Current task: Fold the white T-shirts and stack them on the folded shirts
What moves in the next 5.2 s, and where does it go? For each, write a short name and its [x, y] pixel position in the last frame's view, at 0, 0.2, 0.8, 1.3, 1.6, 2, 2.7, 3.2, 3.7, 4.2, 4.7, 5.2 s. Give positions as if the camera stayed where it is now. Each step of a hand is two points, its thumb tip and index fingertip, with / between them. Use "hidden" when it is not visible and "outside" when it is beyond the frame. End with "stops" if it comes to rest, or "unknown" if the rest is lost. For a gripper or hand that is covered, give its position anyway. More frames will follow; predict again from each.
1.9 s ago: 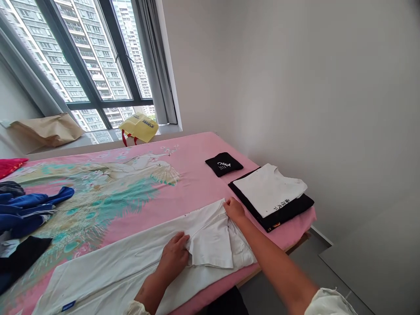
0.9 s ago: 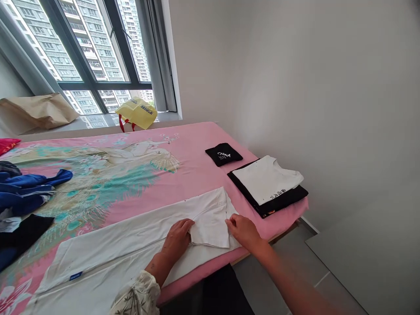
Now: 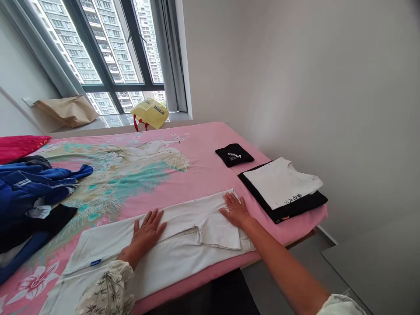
white T-shirt with blue tag: [164, 245] [163, 245] [162, 242] [162, 243] [162, 242] [163, 241] [162, 244] [165, 243] [166, 245] [177, 247] [172, 252] [175, 251]
left hand: [165, 223]/[163, 211] [159, 225]/[155, 213] [195, 226]/[203, 220] [194, 225]/[203, 219] [193, 226]/[203, 218] [193, 228]/[202, 220] [194, 228]/[202, 221] [201, 227]/[205, 218] [201, 237]/[205, 222] [162, 244]/[164, 228] [95, 249]/[94, 236] [124, 257]/[130, 238]
right hand: [221, 208]/[224, 196] [222, 208]/[226, 196] [240, 236]/[246, 247] [240, 242]/[243, 253] [241, 216]/[241, 220] [235, 204]/[236, 207] [243, 237]/[246, 244] [236, 203]/[237, 207] [231, 195]/[235, 200] [218, 218]/[222, 206] [209, 230]/[211, 215] [137, 270]/[145, 245]

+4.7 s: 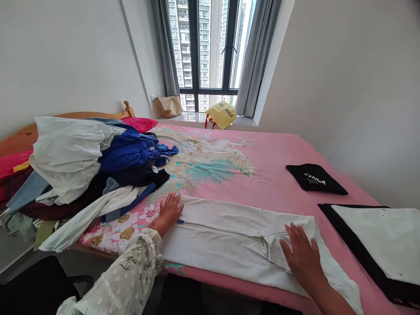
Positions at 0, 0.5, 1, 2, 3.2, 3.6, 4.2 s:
white T-shirt with blue tag: [240, 241] [245, 242] [239, 244] [233, 245] [244, 243] [251, 243] [244, 238]
left hand: [183, 205]/[182, 195] [202, 222]/[206, 210] [154, 221]/[159, 212] [152, 234]/[163, 224] [182, 208]/[191, 200] [210, 225]/[210, 211] [212, 237]/[214, 221]
right hand: [283, 242]/[285, 228] [213, 239]/[218, 222] [185, 237]/[191, 220] [181, 229]/[183, 217] [197, 212]/[189, 207] unknown

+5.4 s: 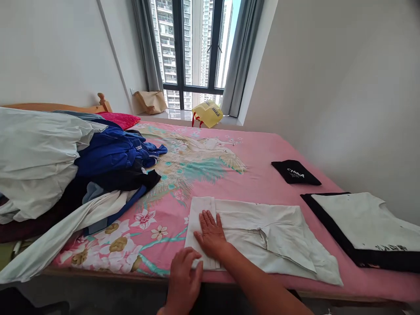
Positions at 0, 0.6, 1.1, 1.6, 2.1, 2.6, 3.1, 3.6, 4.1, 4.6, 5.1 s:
white T-shirt with blue tag: [256, 238] [259, 239] [258, 238] [254, 240] [245, 239] [244, 236] stops
left hand: [200, 261]/[203, 255] [202, 255]/[196, 238] [209, 267]/[215, 247] [172, 244]/[174, 238] [154, 244]/[158, 238] [162, 229]/[166, 227] [167, 223]/[170, 221] [167, 223]/[171, 221] [168, 222]/[170, 220] [166, 225]/[167, 223] [166, 222]/[167, 222]
right hand: [196, 229]/[200, 213] [220, 210]/[218, 206] [215, 209]/[217, 206] [193, 200]/[193, 200] [180, 223]/[176, 220] [175, 212]/[174, 212] [177, 208]/[174, 206] [208, 233]/[208, 235] [188, 225]/[188, 220] [176, 214]/[175, 215] [174, 218]/[171, 219]

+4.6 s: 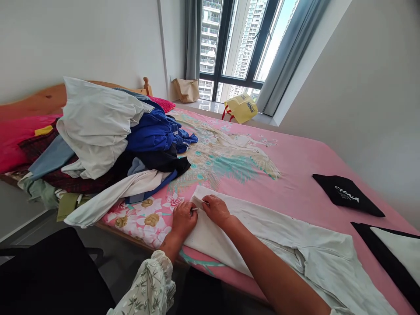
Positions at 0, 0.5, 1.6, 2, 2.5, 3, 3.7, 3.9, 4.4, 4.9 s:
white T-shirt with blue tag: [279, 245] [281, 245] [281, 250] [281, 249] [278, 252] [270, 245] [268, 242] [270, 243] [269, 242] [273, 250]
left hand: [194, 210]/[196, 209] [195, 208]/[195, 208] [196, 208]/[199, 203] [196, 209]/[199, 204] [195, 208]/[198, 203] [195, 207]/[198, 202] [195, 206]/[198, 200] [195, 206]/[198, 201] [194, 207]/[198, 201] [192, 207]/[184, 211]
right hand: [206, 203]/[203, 203] [204, 207]/[200, 206] [242, 231]/[244, 232] [245, 229]/[242, 226] [201, 234]/[209, 213] [274, 237]/[267, 230] [293, 250]/[286, 245] [292, 253]/[287, 248] [263, 262]/[257, 244] [213, 234]/[216, 215]

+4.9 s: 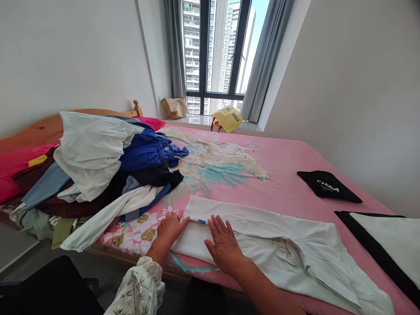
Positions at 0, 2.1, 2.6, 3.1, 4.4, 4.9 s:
white T-shirt with blue tag: [262, 246] [284, 246] [283, 245] [282, 246] stops
left hand: [187, 217]/[179, 222] [227, 222]/[227, 223] [226, 230]/[221, 214] [225, 244]/[220, 218] [225, 261]/[227, 232] [206, 262]/[208, 246]

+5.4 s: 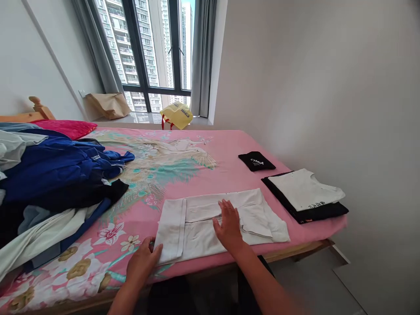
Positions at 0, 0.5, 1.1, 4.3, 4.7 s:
white T-shirt with blue tag: [217, 226] [220, 223] [217, 224] [257, 209] [255, 211]
left hand: [160, 244]/[157, 242] [161, 241]/[157, 239] [164, 240]/[159, 241] [264, 212]/[259, 202] [273, 221]/[262, 204]
right hand: [215, 221]/[218, 206] [235, 229]/[231, 213] [222, 220]/[222, 209] [293, 211]/[273, 204] [313, 239]/[299, 233]

